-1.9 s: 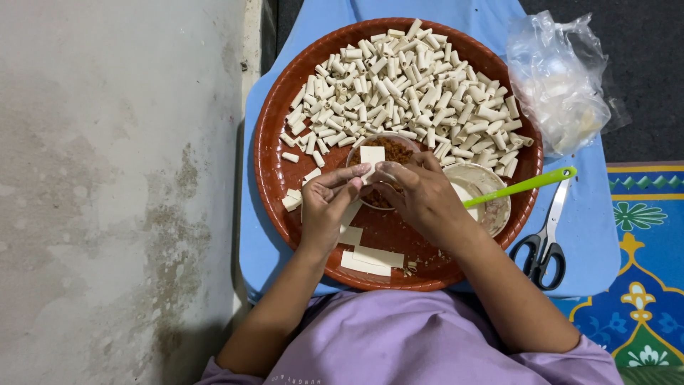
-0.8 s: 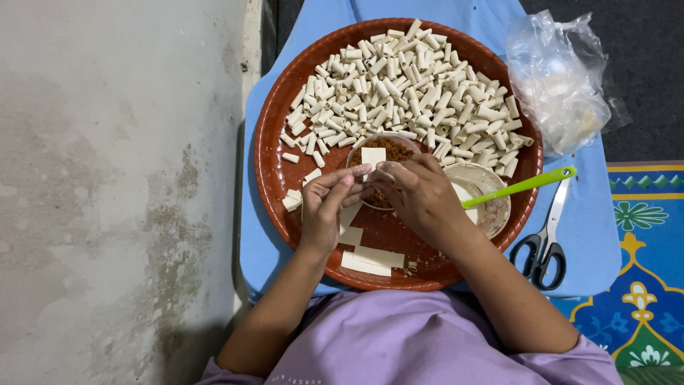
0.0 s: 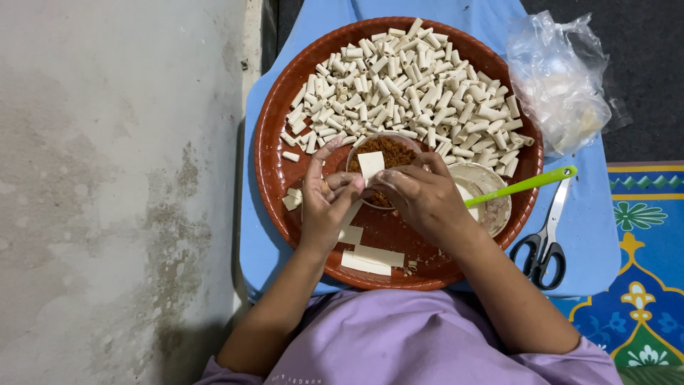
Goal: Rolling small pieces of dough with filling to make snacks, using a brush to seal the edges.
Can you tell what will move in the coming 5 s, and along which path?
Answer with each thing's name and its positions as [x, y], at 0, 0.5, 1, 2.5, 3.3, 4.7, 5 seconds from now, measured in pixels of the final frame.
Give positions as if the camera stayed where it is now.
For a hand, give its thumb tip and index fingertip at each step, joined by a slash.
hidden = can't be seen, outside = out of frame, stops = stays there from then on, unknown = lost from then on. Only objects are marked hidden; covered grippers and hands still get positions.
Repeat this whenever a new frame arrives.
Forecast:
white dough wrapper strip: [371, 168] [379, 172] [379, 174] [386, 176] [412, 181] [434, 194] [436, 194]
green silicone brush: [513, 188] [513, 188] [513, 188] [503, 187] [528, 194] [545, 196] [540, 212]
left hand: [359, 177]/[335, 142] [379, 193]/[333, 142] [376, 187]/[326, 141] [381, 184]/[340, 141] [404, 190]/[371, 145] [425, 208]/[401, 151] [429, 206]/[405, 149]
right hand: [378, 184]/[385, 176] [384, 183]/[393, 162] [390, 180]/[408, 146] [514, 178]/[563, 141] [536, 190]/[556, 191] [602, 184]/[598, 202] [609, 202]/[598, 214]

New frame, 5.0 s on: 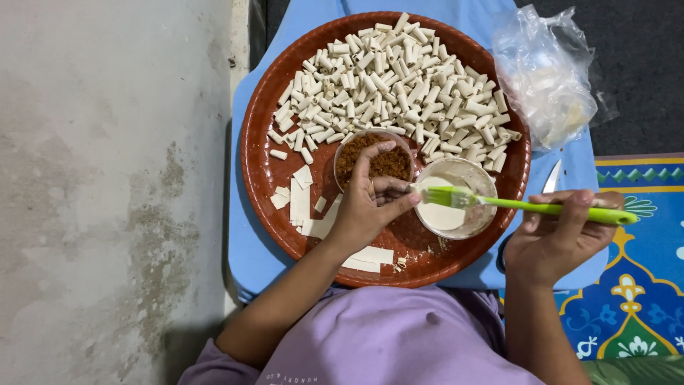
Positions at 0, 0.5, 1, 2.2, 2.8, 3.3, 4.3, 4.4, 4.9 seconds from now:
white dough wrapper strip: [423, 190] [422, 189] [423, 190] [400, 176] [392, 177] [399, 176] [397, 175] [397, 175] [395, 180]
green silicone brush: [526, 205] [532, 210] [535, 206] [502, 187] stops
left hand: [417, 202]/[392, 146] [414, 201]/[389, 147] [416, 204]/[395, 149] [399, 186]/[362, 142] [381, 182]/[346, 143] [391, 187]/[346, 145] [387, 183]/[340, 140] stops
right hand: [592, 194]/[582, 206] [597, 198]/[588, 208] [593, 198]/[601, 203] [410, 189]/[432, 169] [396, 191]/[429, 149] [407, 181]/[444, 143] [405, 186]/[453, 150] [404, 187]/[450, 150] [413, 209]/[391, 173]

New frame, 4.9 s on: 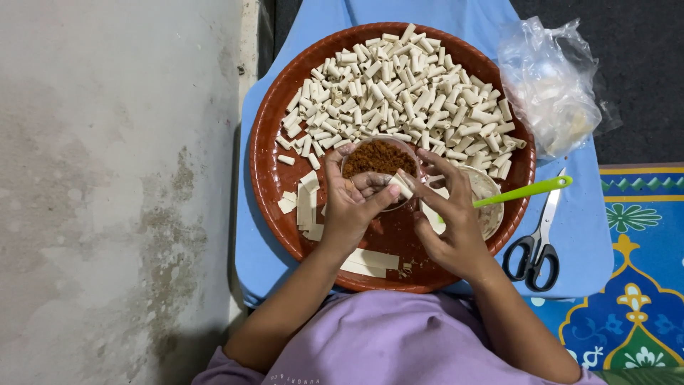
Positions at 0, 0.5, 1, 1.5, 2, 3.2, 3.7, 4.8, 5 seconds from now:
white dough wrapper strip: [402, 185] [399, 188] [397, 188] [392, 185] [388, 180] hidden hidden hidden hidden
white dough wrapper strip: hidden hidden hidden hidden hidden [332, 210] [379, 168] [354, 150] [358, 156]
left hand: [391, 187]/[351, 148] [392, 183]/[351, 146] [390, 183]/[349, 147] [386, 182]/[348, 147] [381, 174]/[347, 139] [328, 221]/[323, 210] [374, 192]/[378, 158] [350, 179]/[353, 140] [351, 181]/[354, 150]
right hand: [419, 214]/[398, 178] [424, 220]/[396, 181] [427, 217]/[395, 180] [437, 219]/[399, 193] [443, 204]/[404, 192] [466, 199]/[448, 174] [435, 203]/[388, 167] [439, 173]/[422, 163] [406, 176]/[405, 165]

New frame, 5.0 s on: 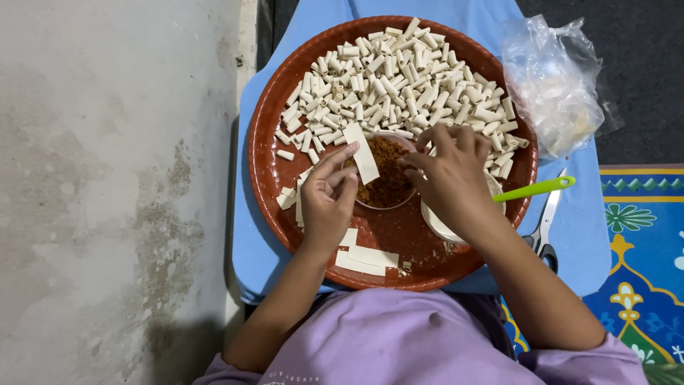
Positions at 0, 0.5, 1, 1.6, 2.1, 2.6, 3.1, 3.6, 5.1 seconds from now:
white dough wrapper strip: [361, 153] [359, 156] [361, 159] [372, 163] stops
pinch of brown filling: hidden hidden hidden [392, 180] [381, 183] [380, 184] [378, 183] stops
left hand: [354, 178]/[357, 146] [350, 181]/[350, 154] [350, 184]/[352, 156] [359, 187]/[364, 158] [360, 187]/[365, 160] [372, 186]/[367, 161] stops
right hand: [409, 173]/[408, 163] [402, 181]/[405, 167] [405, 179]/[407, 170] [398, 181]/[401, 177] [389, 185]/[392, 178] [395, 185]/[392, 181] [389, 185]/[390, 181] [408, 170]/[407, 164] [392, 187]/[390, 183]

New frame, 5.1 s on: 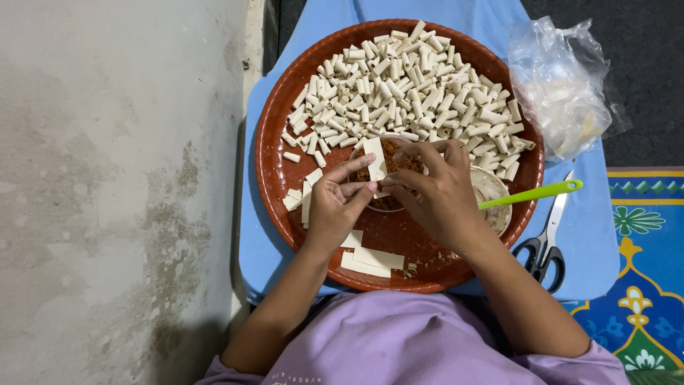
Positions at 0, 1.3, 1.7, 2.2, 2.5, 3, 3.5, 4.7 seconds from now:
left hand: [374, 185]/[370, 160] [386, 195]/[378, 165] [384, 191]/[380, 167] [373, 187]/[370, 162] [373, 186]/[372, 162] [375, 186]/[375, 171] [381, 187]/[379, 175] [379, 175]/[370, 160]

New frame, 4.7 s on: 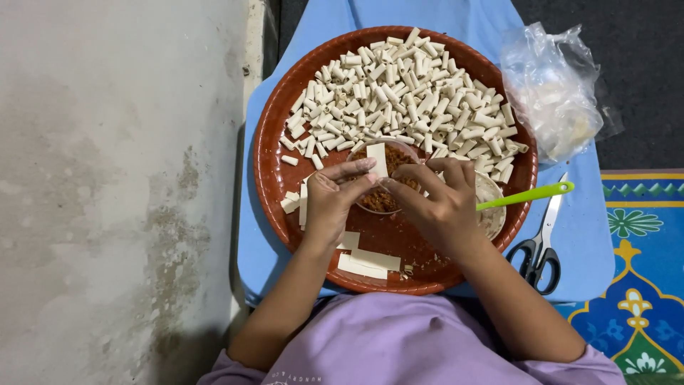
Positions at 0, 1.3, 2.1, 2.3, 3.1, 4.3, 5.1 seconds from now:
white dough wrapper strip: [376, 163] [381, 166] [384, 170] [386, 174] [385, 178] [387, 172] [422, 184]
left hand: [378, 176]/[369, 161] [378, 178]/[373, 168] [375, 179]/[344, 148] [373, 181]/[342, 150] [372, 184]/[339, 151] [379, 187]/[337, 147] [410, 193]/[379, 155]
right hand: [400, 179]/[394, 184] [394, 174]/[397, 160] [388, 188]/[408, 150] [386, 190]/[412, 145] [390, 191]/[413, 141] [524, 174]/[581, 137] [501, 213]/[495, 204]

